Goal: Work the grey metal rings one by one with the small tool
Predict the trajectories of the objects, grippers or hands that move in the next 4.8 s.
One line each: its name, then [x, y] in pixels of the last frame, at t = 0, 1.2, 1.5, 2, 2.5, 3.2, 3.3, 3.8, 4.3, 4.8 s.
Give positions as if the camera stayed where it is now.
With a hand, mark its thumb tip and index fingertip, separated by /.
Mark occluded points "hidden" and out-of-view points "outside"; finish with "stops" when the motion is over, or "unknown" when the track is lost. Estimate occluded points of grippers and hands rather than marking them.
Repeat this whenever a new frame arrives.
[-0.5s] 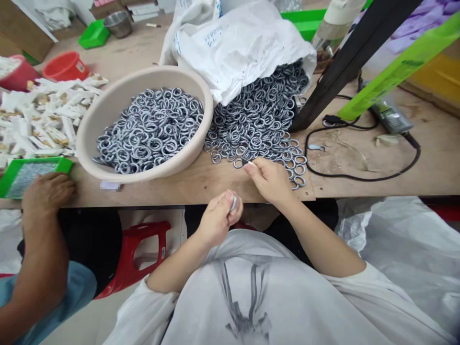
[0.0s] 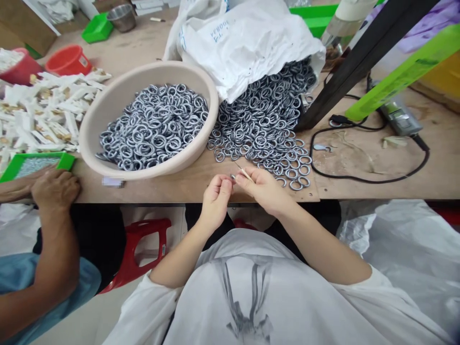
small knife with white handle: [244, 173] [242, 172] [218, 161] [247, 179] [240, 193] [205, 174] [219, 168] [248, 179] [250, 174] [238, 193]
bunch of grey metal rings: hidden [227, 206] [206, 203] [217, 203] [229, 202] [211, 214] [212, 212] [223, 190] [231, 202] [228, 204]
grey metal ring: [233, 178] [232, 194] [210, 191] hidden hidden hidden hidden hidden hidden hidden
grey metal ring: hidden hidden hidden [199, 173] [199, 173] [218, 178] [221, 179] [237, 183] [234, 185] [232, 186]
right hand: [235, 173]/[238, 184] [236, 172]/[241, 178] [225, 158]/[223, 160] [233, 182]/[240, 184] [235, 194]/[249, 203] [212, 170]/[210, 171] [225, 168]/[223, 169] [237, 181]/[239, 184] [243, 181]/[242, 183] [232, 195]/[249, 203]

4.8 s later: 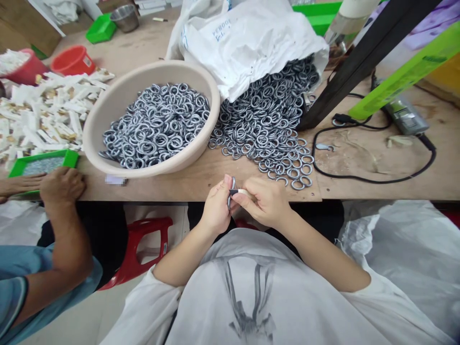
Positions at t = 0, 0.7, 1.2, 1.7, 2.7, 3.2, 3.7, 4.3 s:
small knife with white handle: [239, 192] [234, 152] [249, 146] [257, 162] [245, 185] [247, 153] [253, 166] [245, 185]
bunch of grey metal rings: [229, 202] [211, 195] [217, 189] [229, 190] [234, 199] [228, 200] [227, 190] [234, 195]
grey metal ring: hidden hidden hidden [236, 165] [238, 179] [234, 185] hidden hidden
left hand: [233, 173]/[229, 195] [212, 174]/[213, 185] [221, 163]/[222, 175] [230, 164]/[234, 176] [238, 168]/[237, 188] [237, 179]/[238, 194] [229, 167]/[234, 177] [237, 171]/[236, 187]
right hand: [233, 194]/[249, 202] [238, 154]/[241, 151] [247, 151]/[249, 148] [240, 162]/[241, 164] [237, 190]/[251, 197] [244, 157]/[249, 157] [237, 164]/[241, 172] [238, 187]/[251, 197]

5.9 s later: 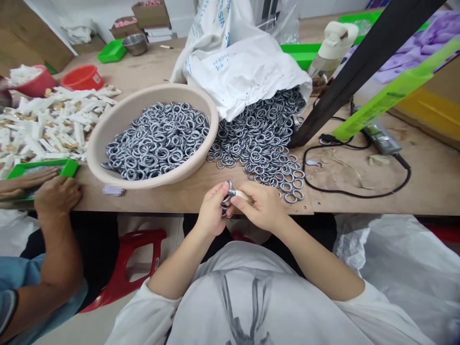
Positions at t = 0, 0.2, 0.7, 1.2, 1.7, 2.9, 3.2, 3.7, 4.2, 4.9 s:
small knife with white handle: [239, 194] [237, 195] [230, 166] [230, 162] [250, 165] [244, 200] [242, 192] [244, 168] [241, 190] [239, 204]
grey metal ring: hidden hidden hidden hidden hidden [237, 194] [235, 202] [225, 204] hidden hidden
right hand: [231, 197]/[242, 203] [235, 193]/[247, 202] [228, 171]/[229, 161] [234, 163]/[235, 163] [248, 166]/[248, 167] [237, 204]/[255, 214] [240, 190]/[255, 204] [239, 171]/[243, 173] [224, 196]/[235, 197] [229, 208]/[252, 217]

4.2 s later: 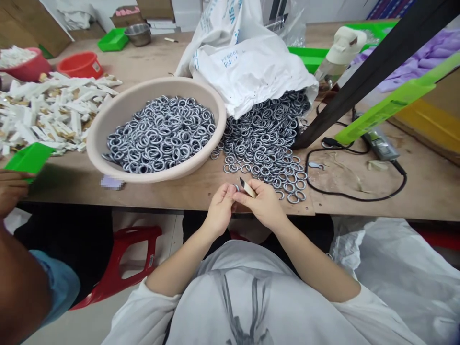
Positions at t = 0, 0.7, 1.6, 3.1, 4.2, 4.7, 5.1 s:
small knife with white handle: [247, 188] [245, 202] [246, 189] [256, 179] [255, 193] [245, 201] [256, 180]
grey metal ring: hidden hidden hidden [243, 188] [242, 194] [239, 194] [240, 207]
left hand: [237, 185]/[236, 196] [238, 191]/[233, 205] [232, 186]/[234, 195] [230, 181]/[235, 195] [243, 190]/[242, 203] [242, 187]/[236, 201] [240, 194]/[236, 212]
right hand: [231, 193]/[240, 194] [236, 205]/[257, 215] [235, 187]/[237, 190] [249, 178]/[245, 195] [241, 194]/[240, 191] [237, 206]/[249, 212] [247, 186]/[254, 196]

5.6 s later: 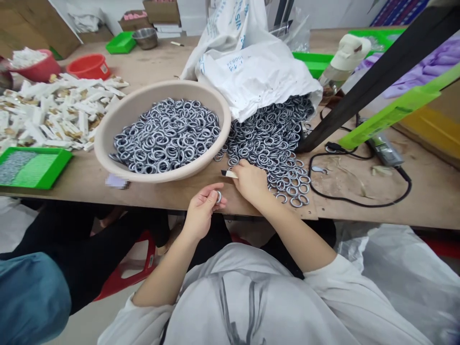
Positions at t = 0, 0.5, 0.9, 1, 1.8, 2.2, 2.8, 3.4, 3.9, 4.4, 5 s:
small knife with white handle: [229, 173] [253, 197] [251, 197] [245, 203] [247, 183] [238, 169] [258, 192] [247, 198] [230, 161] [253, 189] [239, 203]
grey metal ring: hidden [242, 193] [238, 197] [238, 196] [241, 209] [229, 197] hidden hidden hidden hidden hidden
grey metal ring: hidden hidden hidden hidden hidden hidden [241, 198] [243, 207] [220, 196] hidden hidden
left hand: [220, 190]/[222, 190] [245, 190]/[242, 202] [241, 189]/[238, 206] [241, 190]/[234, 206] [241, 198]/[236, 216] [234, 194]/[234, 188] [244, 191]/[241, 209] [247, 201]/[238, 219] [221, 193]/[227, 191] [244, 189]/[242, 189] [233, 182]/[232, 204]
right hand: [235, 173]/[233, 175] [240, 200]/[243, 192] [244, 198]/[248, 204] [239, 207]/[249, 214] [243, 188]/[252, 200] [245, 168]/[244, 171] [248, 195]/[250, 198] [245, 196]/[257, 210] [237, 160]/[236, 161] [239, 184]/[250, 202] [235, 208]/[246, 212]

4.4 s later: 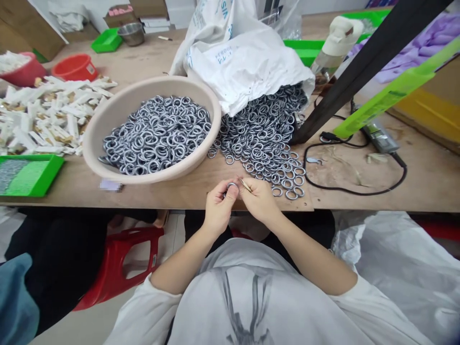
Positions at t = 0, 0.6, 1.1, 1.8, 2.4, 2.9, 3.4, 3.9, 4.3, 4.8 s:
small knife with white handle: [246, 185] [232, 199] [259, 170] [282, 179] [278, 180] [260, 180] [261, 190] [260, 188] [249, 203] [218, 171]
grey metal ring: [232, 189] [227, 192] [220, 197] hidden hidden hidden hidden hidden hidden hidden
grey metal ring: hidden hidden hidden hidden [226, 167] [241, 182] [243, 194] [247, 199] [245, 196] [207, 193]
left hand: [236, 185]/[235, 185] [224, 179]/[225, 201] [214, 179]/[215, 202] [243, 156]/[226, 140] [225, 170]/[225, 164] [235, 184]/[235, 183] [247, 197]/[242, 201] [251, 193]/[245, 208] [249, 194]/[242, 211] [212, 191]/[211, 184]
right hand: [230, 181]/[244, 198] [227, 205]/[239, 208] [254, 169]/[265, 186] [275, 178]/[281, 191] [272, 180]/[277, 190] [250, 182]/[250, 185] [248, 191]/[249, 195] [251, 192]/[248, 193] [247, 202]/[258, 213] [225, 169]/[226, 170]

